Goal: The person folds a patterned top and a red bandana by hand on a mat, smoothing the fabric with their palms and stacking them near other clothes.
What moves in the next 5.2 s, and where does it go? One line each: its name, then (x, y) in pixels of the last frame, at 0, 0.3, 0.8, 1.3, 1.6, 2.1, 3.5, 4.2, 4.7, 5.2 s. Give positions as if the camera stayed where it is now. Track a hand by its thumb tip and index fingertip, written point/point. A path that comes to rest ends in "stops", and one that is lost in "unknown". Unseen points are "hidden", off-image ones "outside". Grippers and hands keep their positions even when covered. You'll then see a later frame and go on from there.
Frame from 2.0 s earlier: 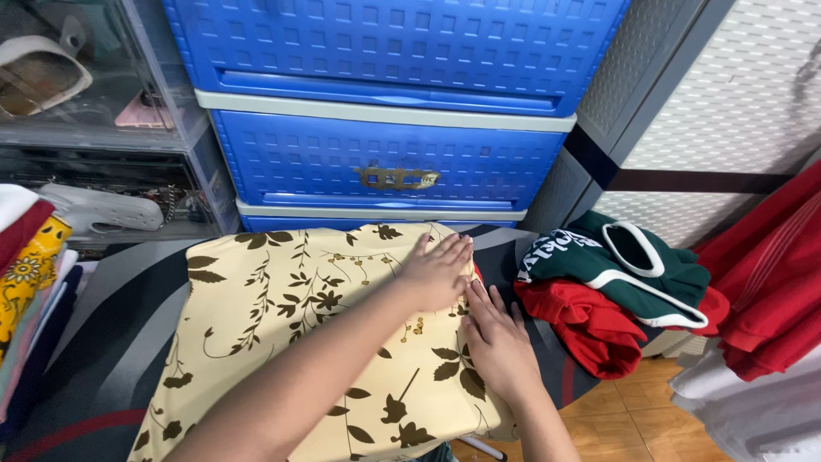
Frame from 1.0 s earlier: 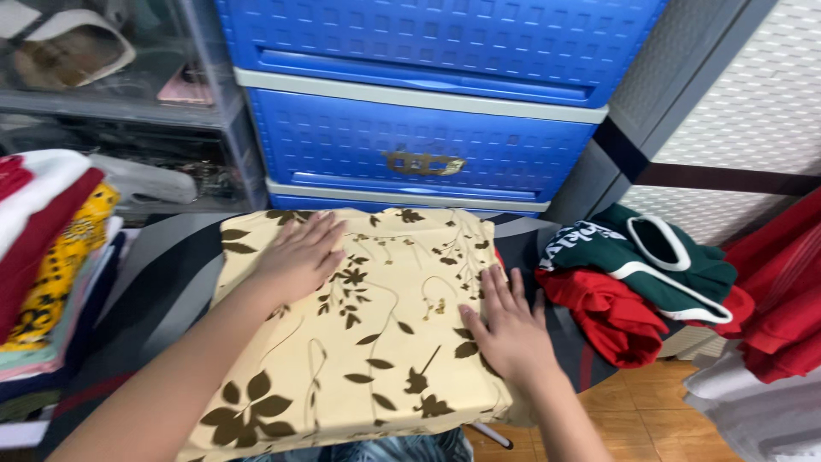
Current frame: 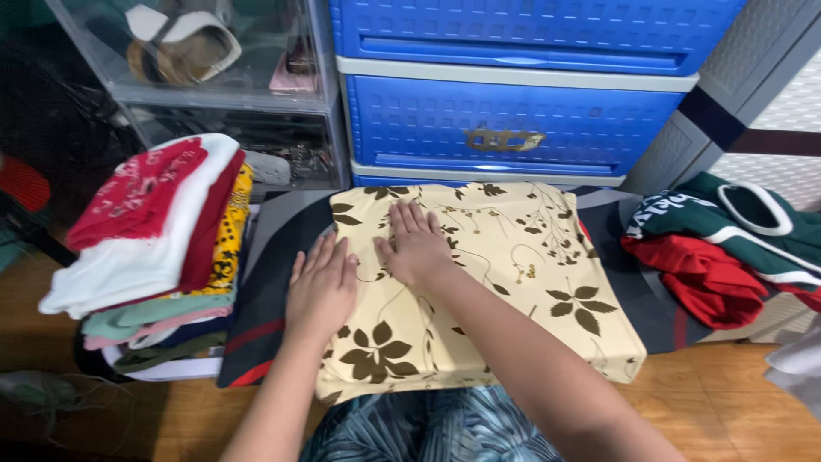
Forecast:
cream camisole top with brown leaf print: (462, 267) (462, 267) (462, 267) (462, 267) (462, 267) (462, 267) (475, 316) (464, 309) stops
left hand: (351, 261)/(343, 240) (347, 254)/(338, 239) (349, 253)/(340, 238) (349, 252)/(339, 238) (358, 260)/(338, 235) (475, 293)/(456, 254) (344, 353)/(336, 315) (477, 282)/(451, 243) (486, 284)/(464, 248) (505, 260)/(491, 224)
right hand: (371, 250)/(386, 209) (342, 378)/(345, 317) (348, 301)/(356, 250) (364, 269)/(381, 228) (459, 265)/(477, 229) (502, 294)/(529, 258) (649, 376)/(658, 370) (488, 226)/(513, 201) (489, 243)/(516, 216) (514, 270)/(526, 237)

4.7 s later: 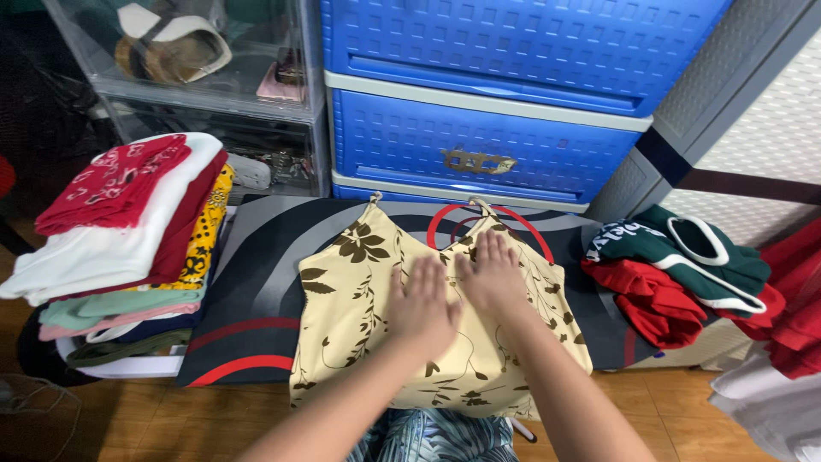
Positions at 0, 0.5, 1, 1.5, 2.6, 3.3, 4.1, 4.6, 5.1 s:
cream camisole top with brown leaf print: (431, 321) (431, 321) (431, 321) (431, 321) (400, 315) (411, 315) (426, 323) stops
left hand: (454, 294)/(435, 259) (473, 272)/(462, 237) (487, 249)/(478, 220) (430, 290)/(426, 255) (339, 229)/(328, 235) (333, 230)/(325, 234) (339, 239)/(326, 246) stops
right hand: (459, 255)/(485, 230) (482, 281)/(494, 250) (514, 305)/(531, 274) (496, 271)/(518, 243) (332, 293)/(337, 250) (344, 287)/(352, 246) (438, 297)/(463, 262) (471, 262)/(493, 237) (449, 277)/(468, 245)

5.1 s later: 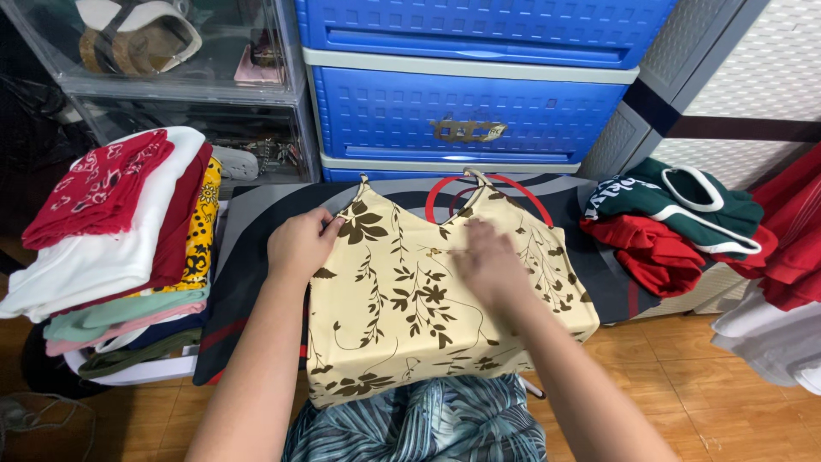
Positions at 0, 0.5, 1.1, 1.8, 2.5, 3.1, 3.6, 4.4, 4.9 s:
cream camisole top with brown leaf print: (443, 295) (441, 299) (438, 299) (437, 291) (435, 292) (436, 294) (435, 291) (442, 271) (442, 271)
left hand: (341, 222)/(329, 229) (342, 222)/(331, 229) (347, 221)/(335, 209) (483, 201)/(472, 198) (480, 201)/(481, 198) (527, 223)/(532, 212) (553, 235)/(548, 235) (492, 224)/(491, 200) (472, 208)/(477, 190)
right hand: (455, 251)/(471, 219) (442, 250)/(464, 216) (475, 296)/(487, 257) (557, 236)/(556, 225) (554, 247)/(562, 234) (569, 280)/(579, 283) (574, 299)/(583, 300) (488, 280)/(514, 250) (460, 264)/(477, 229)

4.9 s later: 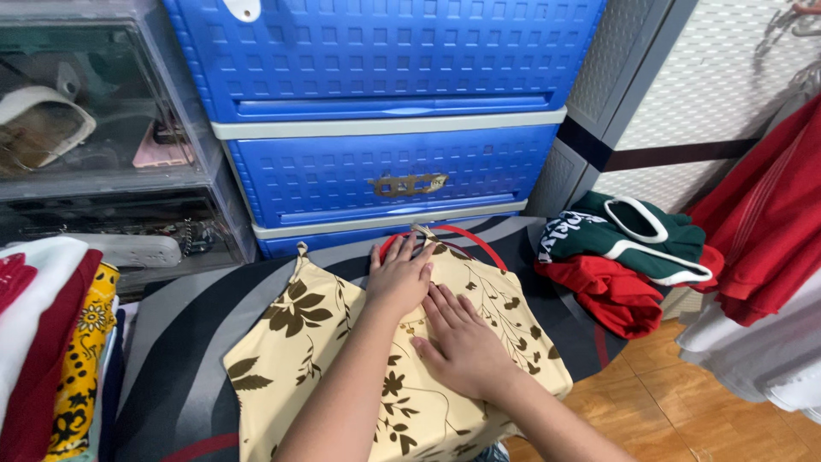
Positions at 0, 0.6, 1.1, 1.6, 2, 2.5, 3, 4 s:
left hand: (429, 264)/(431, 243) (425, 265)/(431, 245) (424, 266)/(430, 245) (431, 265)/(429, 242) (429, 265)/(428, 241) (427, 255)/(428, 243) (428, 248)/(424, 244) (281, 314)/(277, 284)
right hand: (421, 333)/(435, 289) (418, 371)/(438, 318) (424, 320)/(448, 286) (443, 321)/(454, 295) (459, 335)/(489, 300) (414, 326)/(430, 284) (395, 364)/(413, 312) (259, 428)/(279, 358)

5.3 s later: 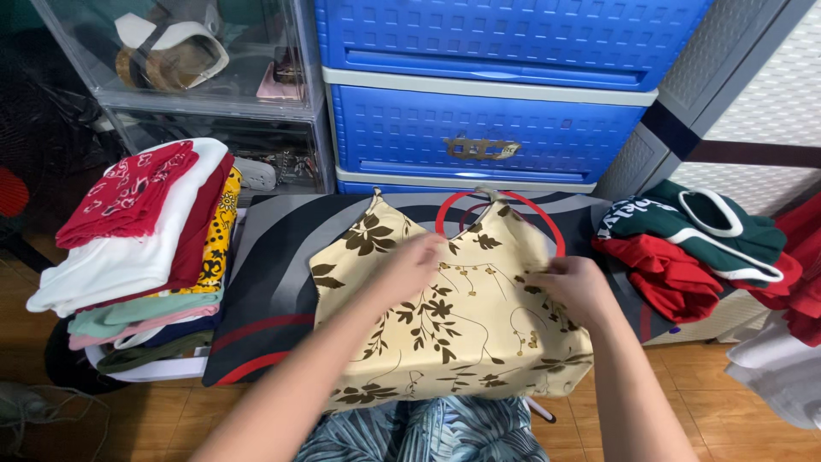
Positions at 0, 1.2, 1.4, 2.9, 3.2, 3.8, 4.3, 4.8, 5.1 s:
cream camisole top with brown leaf print: (449, 308) (515, 281) (473, 255) (437, 235) (437, 246) (438, 253) (439, 247) stops
left hand: (438, 255)/(445, 239) (346, 130)/(377, 132) (346, 145)/(347, 144) (346, 167)/(349, 159) (337, 208)/(322, 185) (318, 323)/(324, 313) (327, 348)/(330, 312) (391, 230)/(387, 204) (385, 231)/(376, 204)
right hand: (532, 276)/(547, 266) (682, 160)/(694, 150) (557, 142)/(555, 105) (540, 168)/(538, 166) (546, 222)/(561, 215) (586, 319)/(605, 323) (410, 241)/(423, 207) (388, 321)/(393, 276) (422, 235)/(435, 206)

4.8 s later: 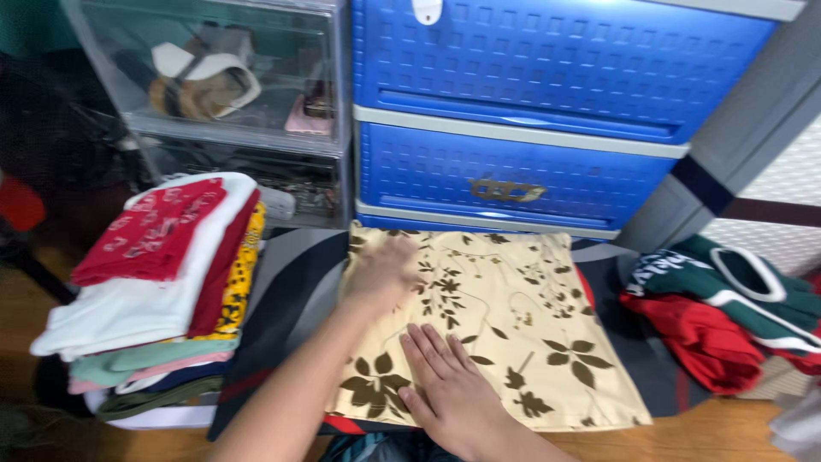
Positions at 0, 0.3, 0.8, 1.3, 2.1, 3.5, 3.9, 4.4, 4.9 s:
left hand: (413, 279)/(410, 250) (408, 280)/(399, 249) (368, 267)/(364, 245) (363, 259)/(361, 246) (367, 258)/(367, 247) (493, 361)/(470, 337) (539, 365)/(520, 334) (511, 283)/(510, 254) (510, 281)/(513, 258)
right hand: (408, 387)/(415, 333) (447, 289)/(461, 257) (396, 307)/(411, 267) (347, 384)/(347, 322) (375, 301)/(386, 262) (487, 294)/(495, 261) (481, 335)/(478, 295) (516, 348)/(521, 308) (561, 247)/(575, 248)

